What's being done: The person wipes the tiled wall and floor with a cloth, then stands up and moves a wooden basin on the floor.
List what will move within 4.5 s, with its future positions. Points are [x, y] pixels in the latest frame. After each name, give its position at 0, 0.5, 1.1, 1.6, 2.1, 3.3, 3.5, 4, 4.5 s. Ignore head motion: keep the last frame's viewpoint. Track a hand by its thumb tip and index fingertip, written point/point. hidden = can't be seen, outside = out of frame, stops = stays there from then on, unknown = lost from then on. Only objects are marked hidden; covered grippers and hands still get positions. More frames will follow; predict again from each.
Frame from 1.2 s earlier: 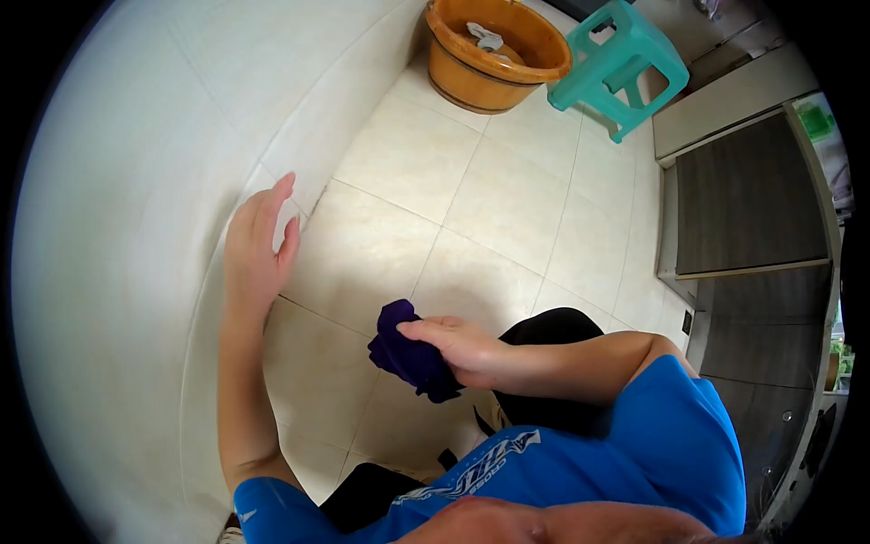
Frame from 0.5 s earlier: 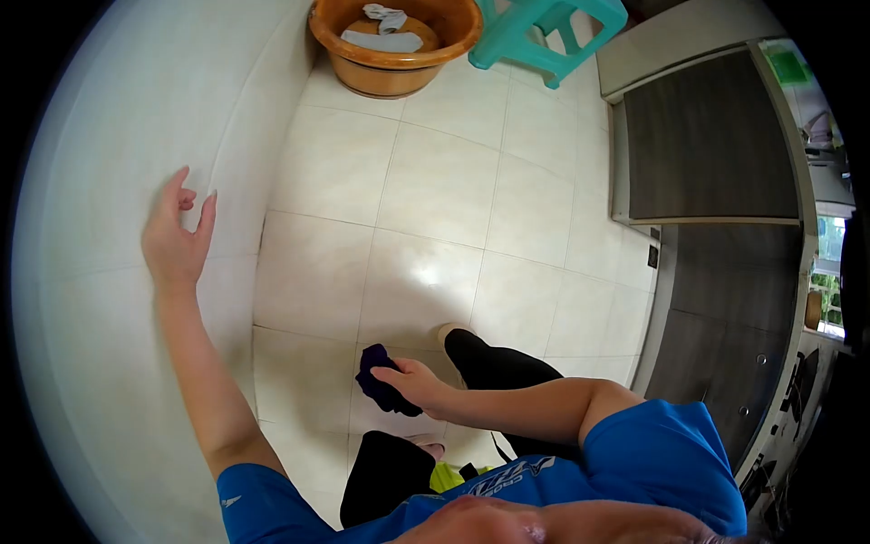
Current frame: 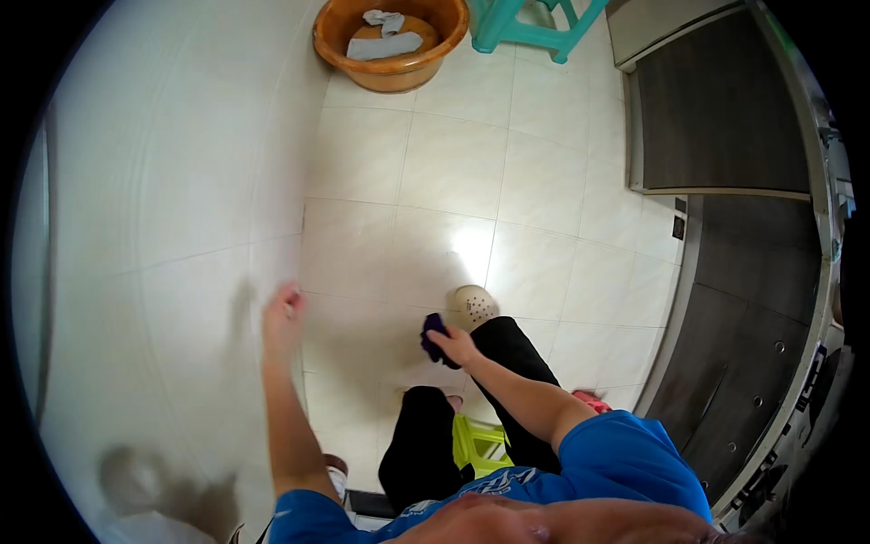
dark purple cloth: [438, 341] [503, 340] [574, 259] [513, 120] [526, 129] [524, 165] [523, 172] [519, 180] [531, 166]
round wooden basin: [390, 39] [390, 39] [390, 39] [390, 39] [390, 39] [381, 180] [381, 230] [381, 265] [381, 265]
left hand: [302, 301]/[297, 293] [365, 463]/[354, 455] [375, 419]/[363, 414] [376, 208]/[370, 212] [391, 65]/[381, 96] [368, 258]/[365, 267] [365, 310]/[364, 317] [386, 352]/[382, 365] [462, 298]/[450, 300]
right hand: [431, 333]/[432, 338] [525, 316]/[499, 319] [595, 237]/[567, 237] [532, 96]/[507, 103] [524, 110]/[512, 122] [516, 152]/[518, 162] [513, 157]/[516, 169] [509, 169]/[513, 182] [521, 152]/[523, 169]

